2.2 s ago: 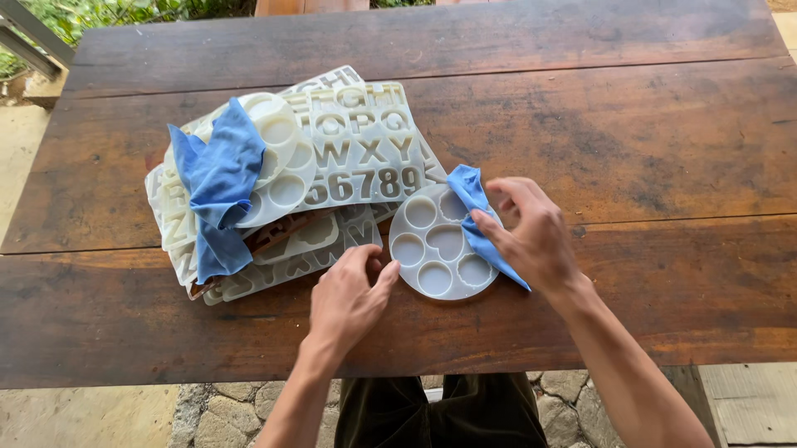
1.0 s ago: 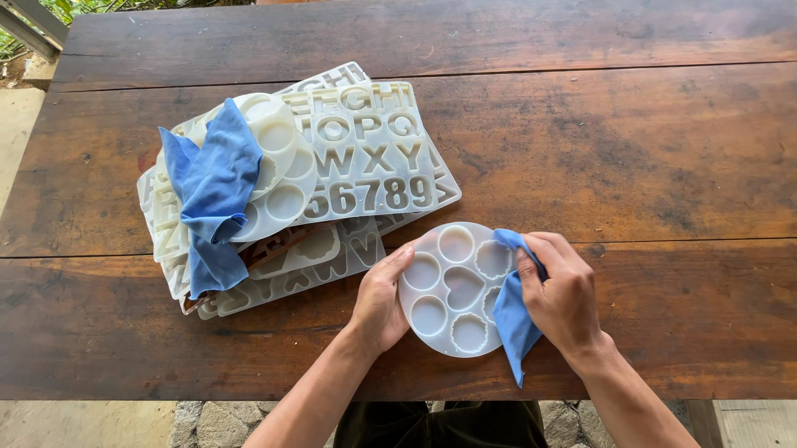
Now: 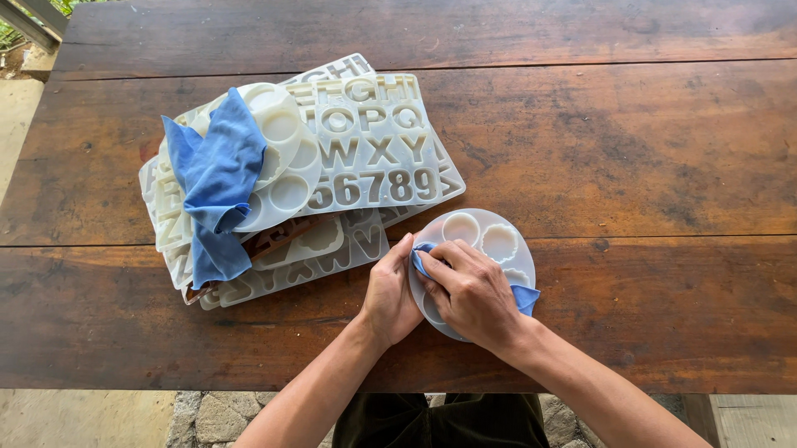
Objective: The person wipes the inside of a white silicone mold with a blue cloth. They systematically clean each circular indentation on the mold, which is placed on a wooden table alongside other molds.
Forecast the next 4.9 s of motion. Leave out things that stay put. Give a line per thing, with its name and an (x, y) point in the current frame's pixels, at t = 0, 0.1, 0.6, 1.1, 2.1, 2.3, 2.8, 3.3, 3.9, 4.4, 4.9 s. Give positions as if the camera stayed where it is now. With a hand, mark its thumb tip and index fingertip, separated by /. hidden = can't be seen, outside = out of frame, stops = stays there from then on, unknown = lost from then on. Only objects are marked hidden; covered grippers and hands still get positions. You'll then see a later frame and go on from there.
small blue cloth: (473, 280) (473, 281) (469, 281) (464, 303) (459, 305) (460, 306) (467, 291) (465, 290) stops
right hand: (421, 273)/(417, 259) (422, 281)/(416, 269) (440, 288)/(431, 268) (433, 290)/(418, 266) (429, 281)/(417, 260) (425, 287)/(413, 270) (438, 291)/(427, 281) (426, 296)/(415, 287) (426, 285)/(420, 269) (443, 290)/(436, 283) (425, 281)/(416, 260)

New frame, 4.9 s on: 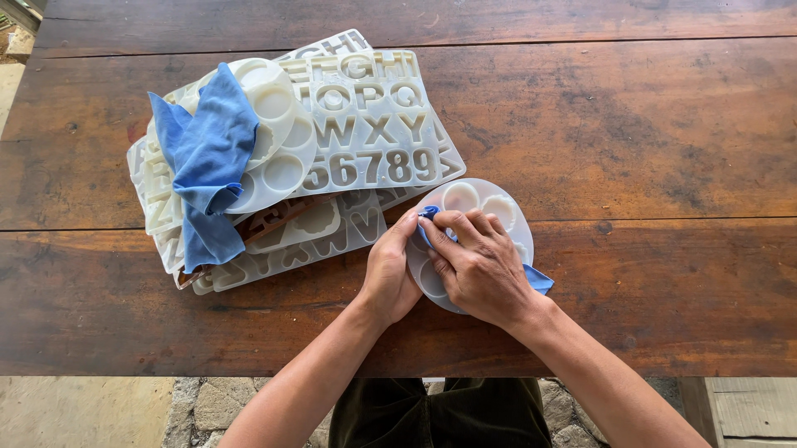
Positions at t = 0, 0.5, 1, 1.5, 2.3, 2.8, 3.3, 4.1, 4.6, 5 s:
right hand: (429, 247)/(420, 224) (443, 253)/(435, 238) (427, 252)/(418, 226) (424, 262)/(412, 246) (429, 246)/(421, 224) (434, 257)/(428, 249) (419, 257)/(410, 242) (421, 249)/(414, 248) (440, 239)/(442, 238) (426, 252)/(415, 233)

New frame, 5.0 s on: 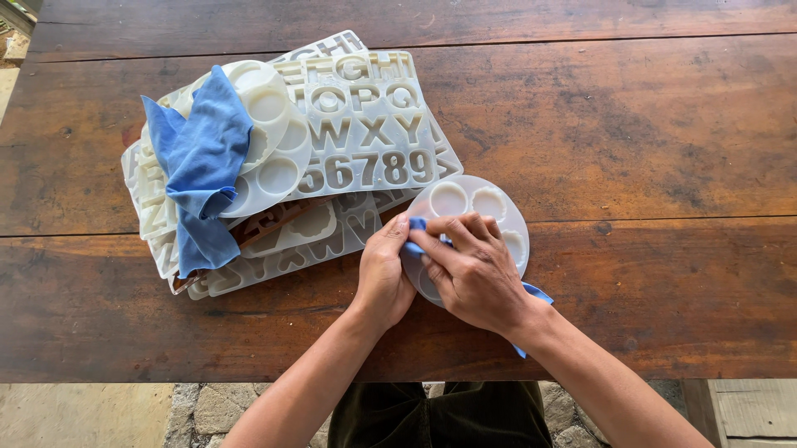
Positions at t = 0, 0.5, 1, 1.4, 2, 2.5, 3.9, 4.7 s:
round white silicone mold: (464, 243) (463, 248) (463, 261) stops
small blue cloth: (477, 269) (514, 263) (491, 283) (493, 282) (495, 291) (488, 292) (492, 299) (494, 285)
left hand: (407, 219)/(424, 206) (430, 225)/(436, 201) (427, 222)/(447, 212) (427, 227)/(448, 218) (421, 224)/(439, 211) stops
right hand: (424, 254)/(412, 235) (522, 203)/(503, 207) (466, 228)/(461, 213) (456, 226)/(444, 207) (460, 234)/(457, 230) (445, 236)/(435, 226) (460, 229)/(462, 226) (464, 215)/(460, 209)

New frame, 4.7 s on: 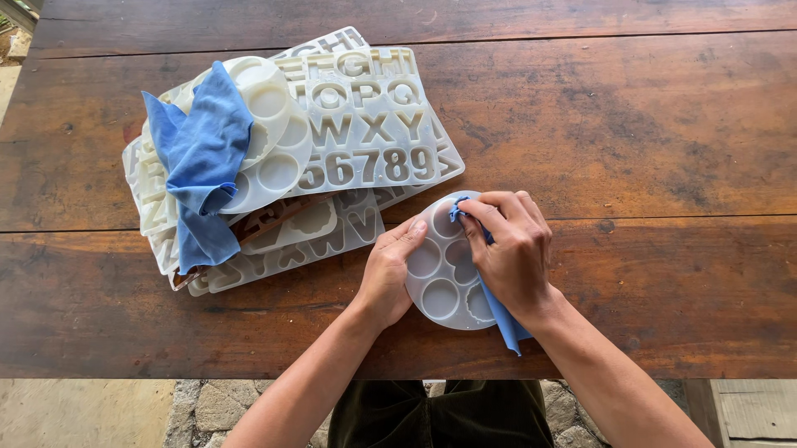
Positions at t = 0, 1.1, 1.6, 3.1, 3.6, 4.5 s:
small blue cloth: (494, 283) (488, 291) (485, 287) (488, 295) (495, 286) (484, 299)
right hand: (465, 213)/(461, 206) (446, 236)/(451, 231) (448, 222)/(445, 215) (457, 231)/(459, 228) (471, 208)/(474, 208) (446, 239)/(443, 233)

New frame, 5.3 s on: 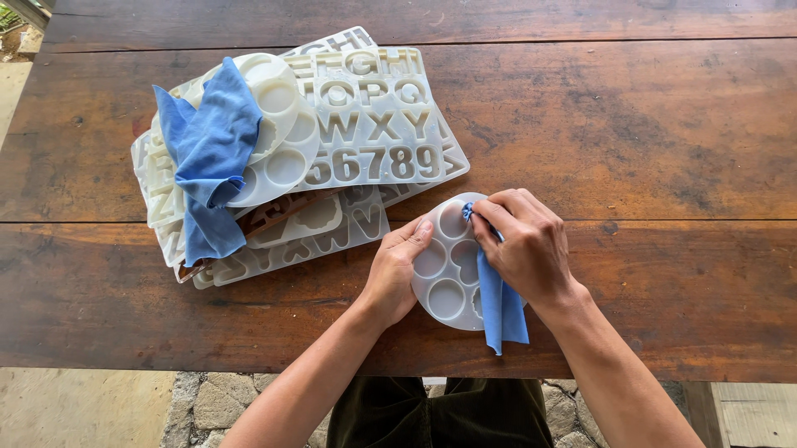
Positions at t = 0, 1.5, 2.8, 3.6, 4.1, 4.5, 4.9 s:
small blue cloth: (494, 284) (489, 298) (489, 292) (491, 294) (487, 300) (486, 297) (494, 282)
right hand: (476, 213)/(475, 213) (450, 233)/(445, 231) (447, 217)/(450, 210) (471, 222)/(466, 218) (456, 237)/(460, 228) (445, 228)/(443, 218) (470, 205)/(476, 203)

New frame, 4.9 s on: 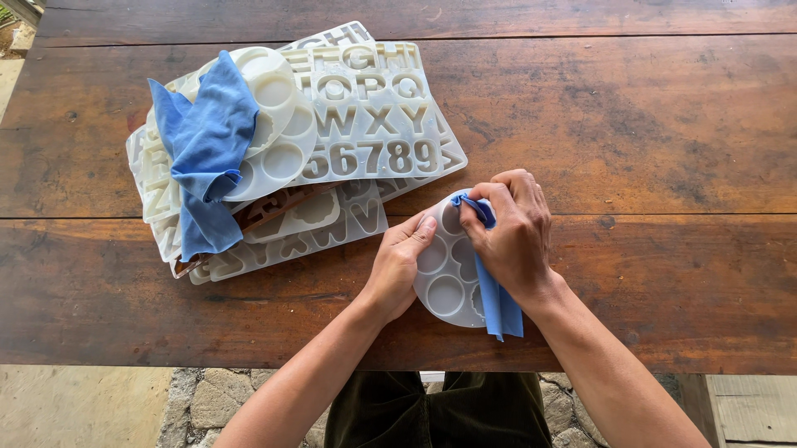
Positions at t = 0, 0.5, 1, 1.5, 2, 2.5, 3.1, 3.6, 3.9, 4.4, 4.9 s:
small blue cloth: (492, 276) (489, 285) (491, 282) (485, 281) (489, 275) (485, 286) (483, 285) (479, 288) (483, 282) (478, 287) (487, 279)
left hand: (437, 220)/(454, 202) (428, 216)/(445, 200) (432, 218)/(451, 202) (425, 218)/(442, 202) (427, 218)/(445, 200) (422, 216)/(440, 200) (423, 216)/(441, 198) (419, 216)/(437, 199) (426, 214)/(448, 200) (415, 214)/(435, 201) (418, 212)/(439, 200)
right hand: (468, 199)/(474, 197) (454, 225)/(446, 215) (455, 209)/(450, 202) (449, 221)/(441, 215) (463, 210)/(450, 197) (463, 224)/(458, 223) (456, 218)/(451, 204) (453, 228)/(452, 225) (466, 206)/(454, 200) (441, 231)/(437, 217) (475, 207)/(473, 203)

